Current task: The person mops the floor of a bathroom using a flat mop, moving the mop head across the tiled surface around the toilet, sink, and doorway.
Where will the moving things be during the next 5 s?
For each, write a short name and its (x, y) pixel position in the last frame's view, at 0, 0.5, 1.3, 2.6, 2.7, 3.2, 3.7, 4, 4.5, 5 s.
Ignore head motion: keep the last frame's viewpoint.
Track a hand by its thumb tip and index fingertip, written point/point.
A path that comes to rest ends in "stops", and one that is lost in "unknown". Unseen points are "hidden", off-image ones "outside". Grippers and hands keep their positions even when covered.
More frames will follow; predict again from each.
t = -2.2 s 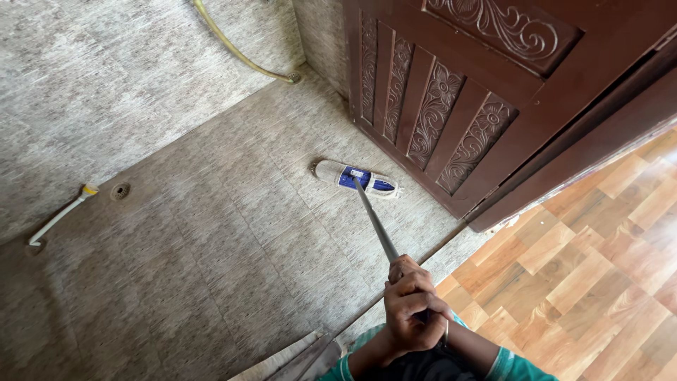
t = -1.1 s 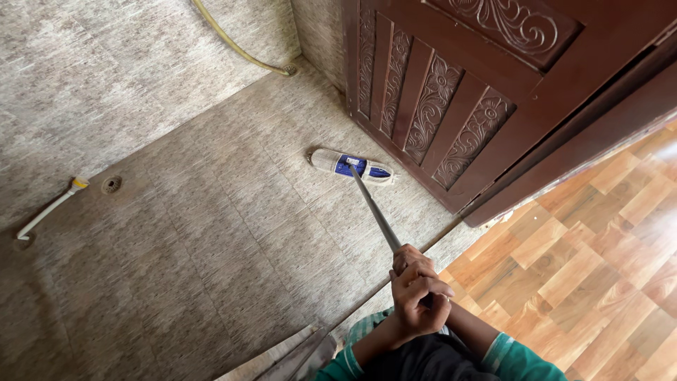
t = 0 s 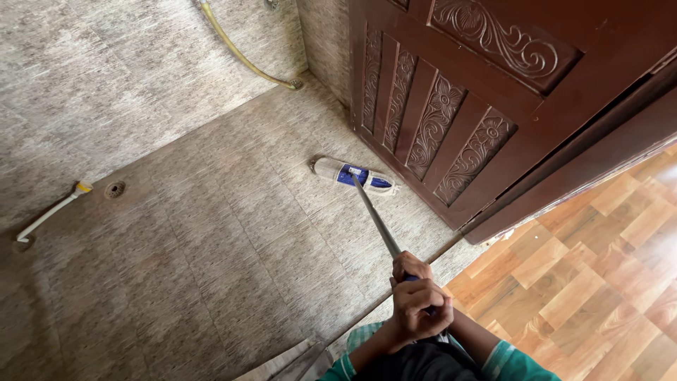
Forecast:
blue and white flat mop with metal handle: (373, 213) (372, 199) (376, 209) (377, 213) (377, 206) (358, 215) (345, 211) (345, 176) (352, 217) (354, 204)
left hand: (449, 299)/(437, 308) (437, 263)/(439, 262) (457, 308)/(442, 302) (447, 292)/(443, 290) (438, 272)/(436, 275) (428, 295)/(425, 295) (414, 282)/(413, 285) (408, 222)/(406, 224) (443, 296)/(436, 296) (439, 281)/(431, 278)
right hand: (428, 268)/(421, 271) (435, 253)/(421, 252) (393, 262)/(397, 272) (400, 263)/(396, 274) (402, 261)/(386, 270) (382, 272)/(382, 284) (364, 272)/(369, 281) (375, 218)/(374, 226) (380, 273)/(384, 278) (387, 245)/(384, 258)

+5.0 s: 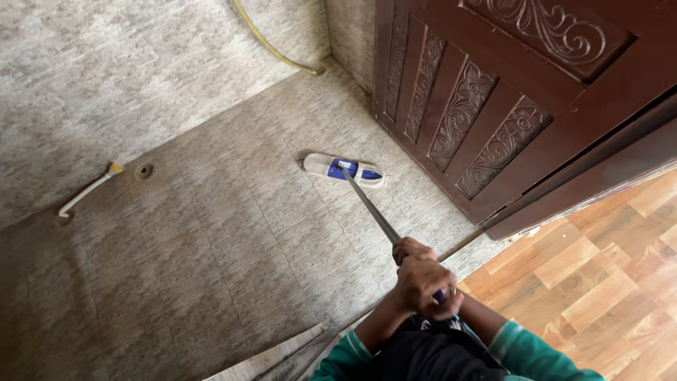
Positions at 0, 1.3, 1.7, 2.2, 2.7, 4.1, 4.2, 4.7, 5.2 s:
blue and white flat mop with metal handle: (370, 206) (368, 203) (372, 204) (377, 212) (376, 201) (380, 213) (387, 217) (387, 205) (384, 211)
left hand: (458, 295)/(449, 290) (463, 292)/(448, 289) (466, 290)/(451, 289) (483, 325)/(459, 311) (458, 292)/(445, 287) (482, 308)/(466, 305) (497, 325)/(476, 317) (497, 324)/(474, 311) (488, 308)/(470, 303)
right hand: (403, 253)/(400, 265) (430, 260)/(430, 273) (432, 262)/(425, 273) (413, 270)/(414, 276) (406, 258)/(405, 261) (459, 280)/(442, 281) (493, 301)/(467, 296) (439, 268)/(434, 274) (426, 268)/(426, 273)

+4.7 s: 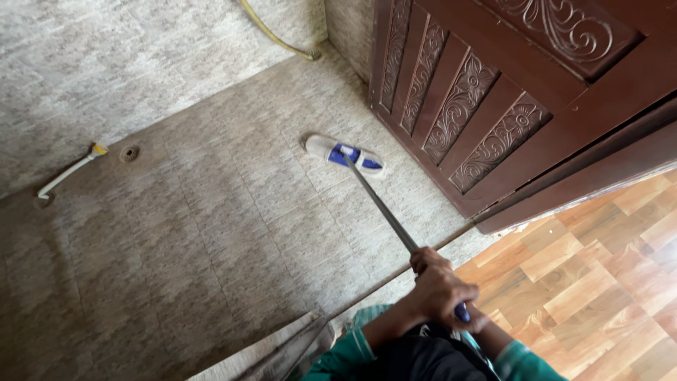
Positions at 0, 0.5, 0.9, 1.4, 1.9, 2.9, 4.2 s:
blue and white flat mop with metal handle: (379, 202) (375, 207) (376, 222) (373, 205) (375, 212) (379, 205) (390, 206)
left hand: (483, 322)/(461, 308) (474, 307)/(457, 301) (486, 350)/(460, 331) (463, 310)/(446, 298) (469, 312)/(454, 305) (470, 300)/(456, 293) (481, 297)/(468, 295)
right hand: (427, 266)/(422, 271) (415, 265)/(415, 270) (415, 283)/(417, 292) (435, 275)/(418, 270) (414, 271)/(419, 277) (414, 274)/(414, 273) (428, 260)/(426, 270)

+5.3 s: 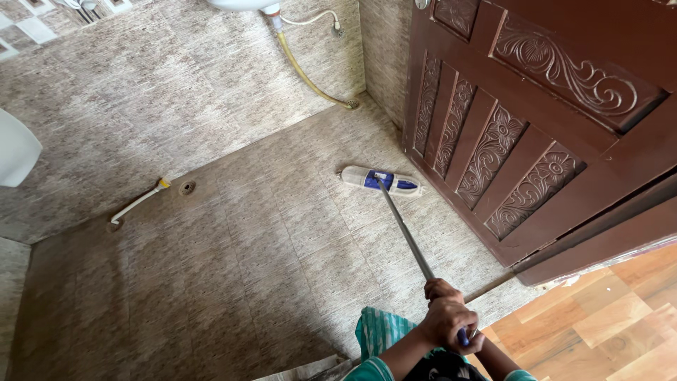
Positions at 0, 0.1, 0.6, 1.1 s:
blue and white flat mop with metal handle: (405, 230) (404, 230) (411, 243) (402, 230)
left hand: (483, 337)/(469, 335) (478, 335)/(465, 333) (506, 355)/(488, 351) (483, 337)/(470, 334)
right hand: (465, 312)/(463, 320) (470, 325)/(466, 331) (461, 305)/(455, 318) (434, 289)/(432, 299)

